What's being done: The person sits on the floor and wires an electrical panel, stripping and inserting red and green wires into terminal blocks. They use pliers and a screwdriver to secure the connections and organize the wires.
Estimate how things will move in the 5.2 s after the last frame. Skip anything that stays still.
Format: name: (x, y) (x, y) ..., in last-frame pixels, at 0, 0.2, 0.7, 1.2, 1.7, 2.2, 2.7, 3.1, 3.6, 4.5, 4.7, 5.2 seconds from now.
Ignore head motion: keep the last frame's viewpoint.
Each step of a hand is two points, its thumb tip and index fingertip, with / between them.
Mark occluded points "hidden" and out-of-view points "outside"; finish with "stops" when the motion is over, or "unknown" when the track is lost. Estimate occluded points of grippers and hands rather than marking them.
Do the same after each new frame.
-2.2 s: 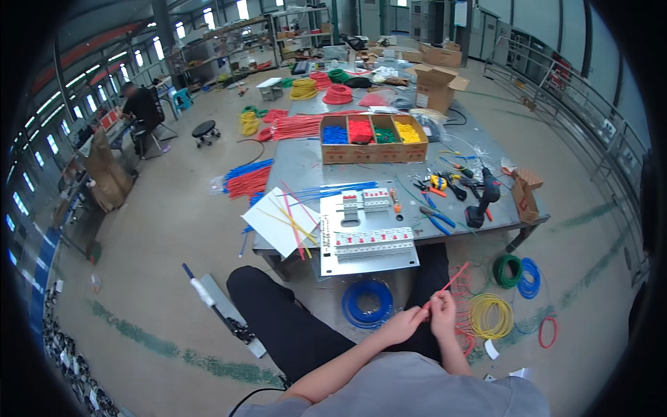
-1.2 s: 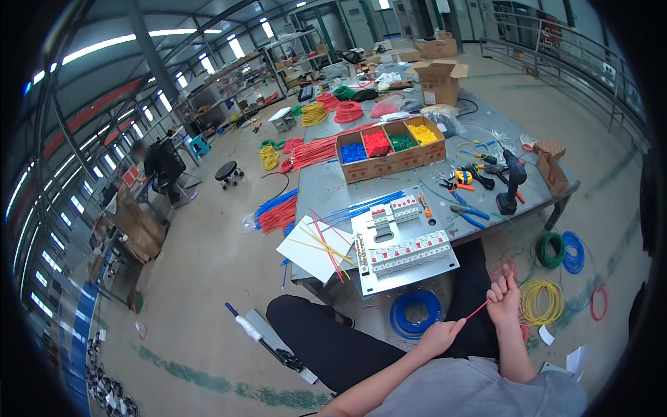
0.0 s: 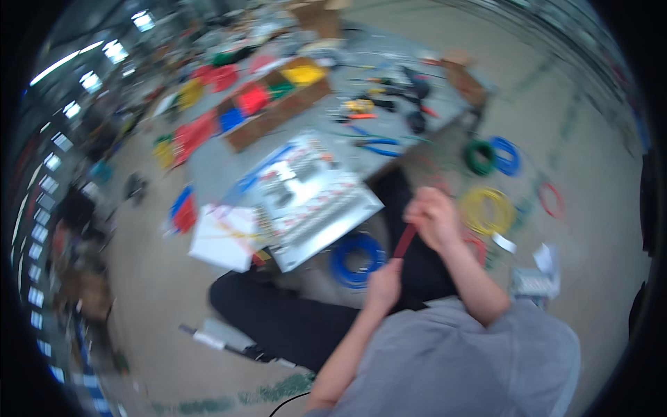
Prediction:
short red wire: (407, 235) (409, 227) (409, 228) (410, 227) (408, 225) (408, 231) (406, 236) (410, 237) (411, 223) (413, 241) (420, 237) (228, 227)
left hand: (396, 260)/(397, 270) (394, 259)/(389, 280) (395, 259)/(392, 279) (396, 257)/(392, 275) (394, 256)/(392, 269) (389, 261)/(392, 267) (391, 263)/(390, 265) (394, 262)/(391, 265) (397, 262)/(390, 275) (404, 267)/(397, 282) (401, 267)/(396, 278) (244, 247)/(254, 253)
right hand: (423, 203)/(418, 196) (420, 205)/(413, 204) (412, 224)/(409, 218) (403, 242)/(404, 231) (397, 249)/(397, 224) (413, 224)/(409, 212) (419, 219)/(417, 210) (429, 213)/(427, 205) (406, 240)/(404, 230) (435, 214)/(434, 202) (432, 214)/(426, 209) (424, 301)/(385, 258)

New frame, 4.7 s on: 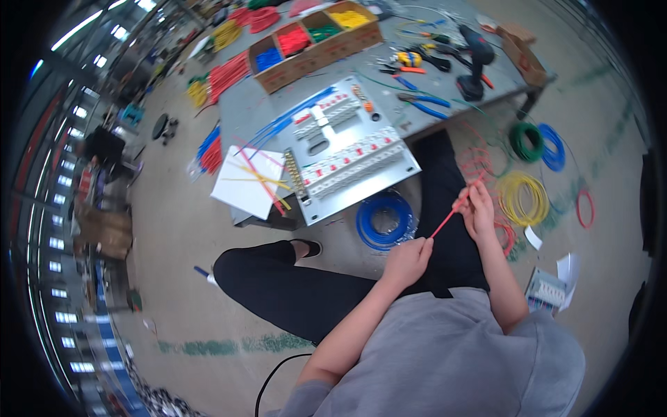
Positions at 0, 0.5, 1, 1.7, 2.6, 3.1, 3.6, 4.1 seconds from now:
short red wire: (454, 211) (251, 174) (246, 163) (251, 160) (256, 166) stops
short green wire: (395, 121) (395, 121) (395, 121) (389, 129) (403, 223) (436, 205) (473, 214) (467, 209)
left hand: (430, 240)/(422, 251) (267, 196)/(277, 203) (264, 160)/(243, 177) (268, 158)/(243, 158) (393, 202)/(404, 203) (415, 233)/(406, 243) (441, 243)/(430, 251) (435, 241)/(427, 252)
right hand: (472, 189)/(466, 182) (449, 304)/(417, 245) (468, 406)/(460, 379) (399, 111)/(392, 114) (403, 236)/(400, 230) (469, 174)/(447, 170) (515, 153)/(509, 151) (511, 157)/(505, 157)

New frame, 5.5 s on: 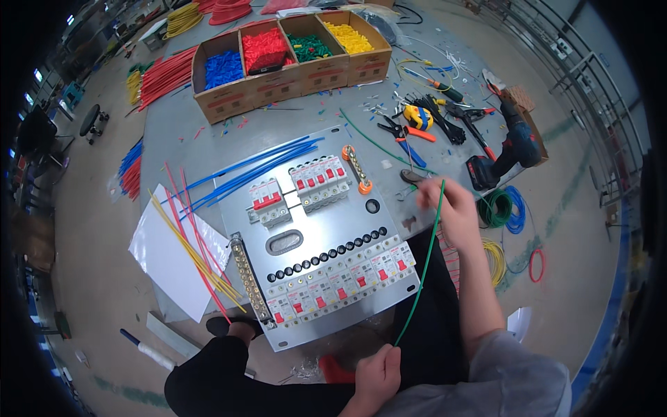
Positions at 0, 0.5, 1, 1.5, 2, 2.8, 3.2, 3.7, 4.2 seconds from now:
short green wire: (426, 266) (408, 265) (327, 272) (338, 266) (311, 351) (396, 388) (479, 332) (427, 352) (477, 291)
short green wire: (373, 144) (375, 122) (344, 215) hidden hidden outside (428, 388) (459, 346) (474, 319)
left hand: (399, 347)/(393, 360) (388, 351)/(386, 367) (367, 351)/(376, 365) (372, 350)/(379, 363) (350, 367)/(361, 361) (389, 399)/(394, 400) (451, 375)/(436, 393) (444, 352)/(444, 371) (449, 352)/(438, 361)
right hand: (431, 192)/(421, 194) (386, 140)/(390, 137) (368, 162)/(369, 157) (392, 190)/(392, 183) (389, 333)/(382, 319) (403, 401)/(398, 394) (427, 400)/(423, 393) (454, 350)/(442, 351) (477, 344)/(450, 330)

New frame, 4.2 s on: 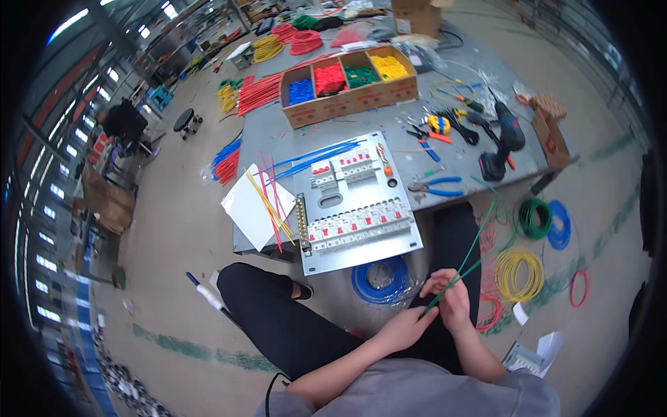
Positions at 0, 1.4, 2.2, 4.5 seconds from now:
short green wire: (466, 255) hidden (221, 170) hidden
short green wire: (459, 277) hidden (202, 178) hidden
metal panel with circuit breakers: (352, 203) (352, 203) (352, 203) (392, 200)
left hand: (434, 306)/(429, 320) (232, 205)/(234, 216) (244, 206)/(248, 221) unknown
right hand: (449, 289)/(431, 277) (424, 196)/(420, 180) (424, 146)/(427, 146) (383, 216)/(380, 183)

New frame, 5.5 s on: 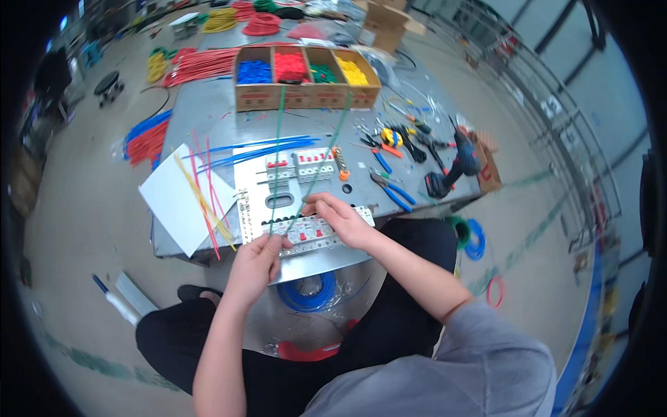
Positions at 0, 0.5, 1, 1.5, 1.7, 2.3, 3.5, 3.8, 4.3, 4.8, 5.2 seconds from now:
short green wire: (278, 156) (342, 174) (305, 164) (316, 146) (310, 134) (333, 157) (346, 163) (351, 165) (347, 176) (329, 183) (316, 178)
short green wire: (330, 149) (355, 164) (373, 158) (347, 165) (324, 184) (311, 192) stops
left hand: (277, 236)/(290, 250) (329, 242)/(339, 253) (267, 215)/(270, 220) (274, 198)/(275, 199) (270, 198)/(278, 206) (317, 212)/(316, 229) (314, 227)/(311, 252) (313, 233)/(313, 259) (305, 239)/(303, 268) (279, 244)/(274, 272) (258, 235)/(252, 263)
right hand: (317, 204)/(307, 198) (345, 175)/(332, 186) (394, 139)/(380, 147) (353, 145)/(344, 155) (336, 155)/(332, 162) (327, 177)/(317, 185) (343, 169)/(337, 152) (358, 157)/(350, 138) (366, 143)/(362, 128) (367, 134)/(356, 128) (366, 125)/(358, 123)

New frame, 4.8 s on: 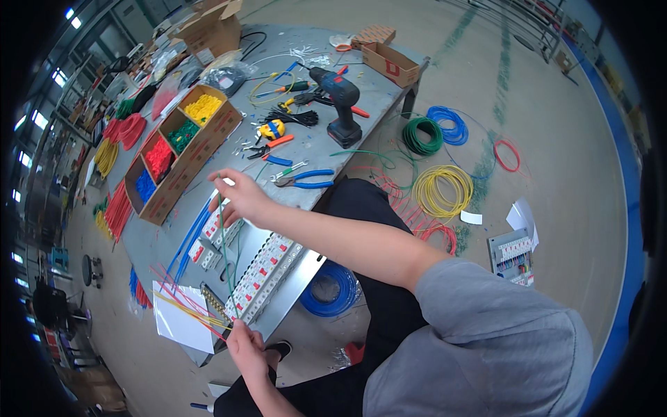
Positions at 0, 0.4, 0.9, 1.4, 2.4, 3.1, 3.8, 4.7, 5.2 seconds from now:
short green wire: (224, 250) (213, 256) (203, 256) (204, 256) (217, 258) (211, 233) (219, 243) hidden hidden
short green wire: (239, 238) (239, 238) (239, 238) (239, 238) (239, 238) (240, 226) (237, 183) (333, 62) hidden
metal panel with circuit breakers: (253, 266) (253, 266) (253, 266) (253, 266) (253, 266) (253, 266) (252, 258) (234, 259) (226, 258)
left hand: (234, 320)/(248, 340) (219, 323)/(233, 343) (206, 320)/(216, 337) (207, 319)/(215, 338) (217, 320)/(230, 322) (203, 295)/(207, 294) (239, 287)/(220, 292) (229, 286)/(188, 257) (224, 278)/(186, 250)
right hand: (216, 181)/(211, 181) (206, 178)/(204, 181) (214, 164)/(208, 177) (211, 172)/(206, 187) (213, 206)/(208, 224) (246, 208)/(239, 209) (247, 178)/(241, 176) (322, 83)/(306, 88) unknown

